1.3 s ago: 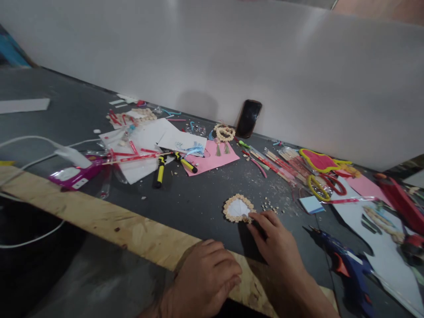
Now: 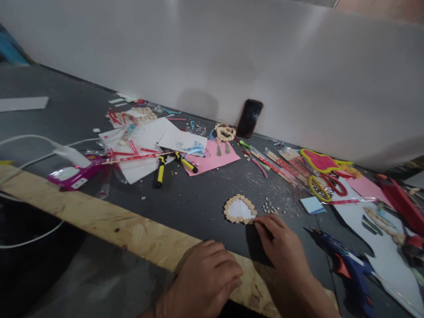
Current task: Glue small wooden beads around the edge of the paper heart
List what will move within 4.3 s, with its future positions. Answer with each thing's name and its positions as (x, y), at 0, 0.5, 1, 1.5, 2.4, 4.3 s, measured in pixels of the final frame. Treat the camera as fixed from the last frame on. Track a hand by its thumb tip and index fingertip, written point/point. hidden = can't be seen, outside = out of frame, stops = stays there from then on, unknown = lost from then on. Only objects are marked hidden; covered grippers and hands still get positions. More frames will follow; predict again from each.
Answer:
left hand: (239, 277)/(239, 279) (238, 277)/(238, 279) (239, 277)/(238, 279) (238, 277)/(238, 280) (239, 277)/(237, 280) (223, 260)/(231, 247)
right hand: (260, 223)/(254, 222) (257, 224)/(253, 222) (255, 225)/(253, 221) (257, 223)/(253, 220) (255, 225)/(252, 218) outside

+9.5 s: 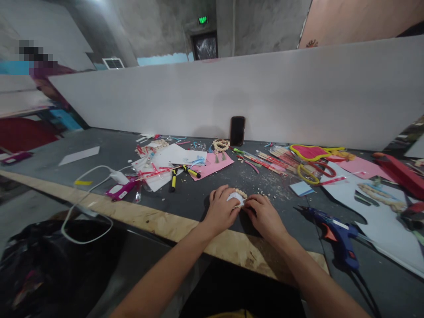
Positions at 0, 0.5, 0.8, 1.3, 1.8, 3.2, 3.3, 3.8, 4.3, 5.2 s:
right hand: (247, 207)/(243, 207) (248, 205)/(243, 205) (247, 206)/(243, 208) (248, 206)/(243, 207) (249, 205)/(243, 206) (249, 204)/(242, 205) (249, 204)/(243, 205) (250, 206)/(244, 206) (267, 197)/(264, 189) (335, 240)/(344, 251)

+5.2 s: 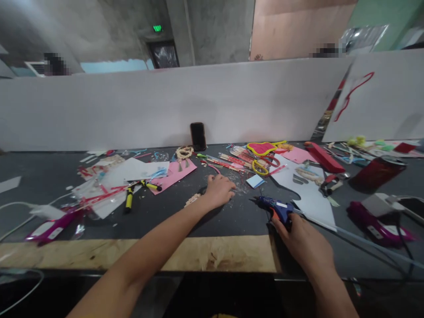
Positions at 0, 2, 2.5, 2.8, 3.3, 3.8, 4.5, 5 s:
small wooden bead: hidden (200, 220) (201, 220) (202, 221) (188, 222) (182, 230) (190, 227) (205, 233)
small wooden bead: hidden hidden hidden hidden hidden hidden (193, 223) (205, 231)
left hand: (232, 192)/(233, 190) (207, 221)/(206, 222) (209, 221)/(207, 224) (208, 220)/(206, 224) (194, 222)/(193, 226) (190, 233)/(190, 235) (198, 230)/(199, 233) (211, 235)/(212, 239)

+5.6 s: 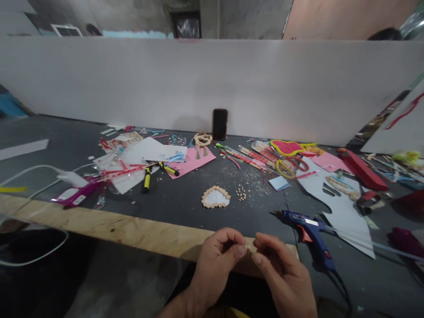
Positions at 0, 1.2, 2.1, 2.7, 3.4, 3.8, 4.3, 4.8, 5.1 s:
blue hot glue gun: (308, 229) (308, 229) (308, 229) (306, 225) (314, 226) (304, 234) (292, 240) (288, 239) (287, 239)
small wooden bead: (247, 247) (252, 247) (245, 228) stops
small wooden bead: (249, 248) (254, 248) (246, 229) stops
left hand: (246, 246)/(244, 246) (246, 247)/(245, 234) unknown
right hand: (255, 253)/(254, 239) (258, 249)/(255, 250) (251, 228)/(247, 225) (307, 245)/(310, 232) (322, 241)/(321, 235) (312, 253)/(297, 241) (292, 262)/(289, 242) (289, 260)/(282, 240) (287, 260)/(283, 241)

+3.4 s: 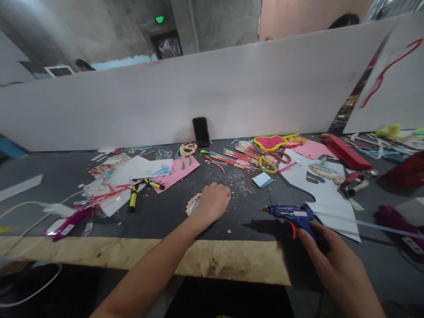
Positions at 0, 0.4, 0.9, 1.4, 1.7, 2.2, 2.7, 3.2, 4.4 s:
blue hot glue gun: (293, 216) (278, 227) (270, 236) (264, 234) (264, 235) (271, 231) (271, 212) stops
small wooden bead: (229, 231) (229, 231) (229, 231) (229, 231) (229, 231) (229, 231) (229, 231) hidden (219, 242)
small wooden bead: (230, 231) (230, 231) (230, 231) (230, 231) (230, 231) (230, 231) (230, 231) hidden (219, 243)
small wooden bead: hidden hidden (220, 218) (215, 221) (214, 220) (215, 222) (211, 232) (211, 235) (218, 243)
left hand: (228, 196)/(229, 199) (226, 205)/(229, 206) (221, 219)/(221, 215) (217, 222)/(216, 219) (216, 221)/(214, 219) (214, 221)/(214, 221) (208, 231)/(210, 233) (208, 234)/(210, 236) (217, 241)/(218, 245)
right hand: (300, 231)/(304, 225) (285, 245)/(276, 235) (271, 258)/(271, 238) (266, 256)/(262, 237) (265, 257)/(265, 238) (276, 249)/(275, 237) (271, 214)/(277, 212) (230, 228)/(226, 230) (225, 243)/(219, 243)

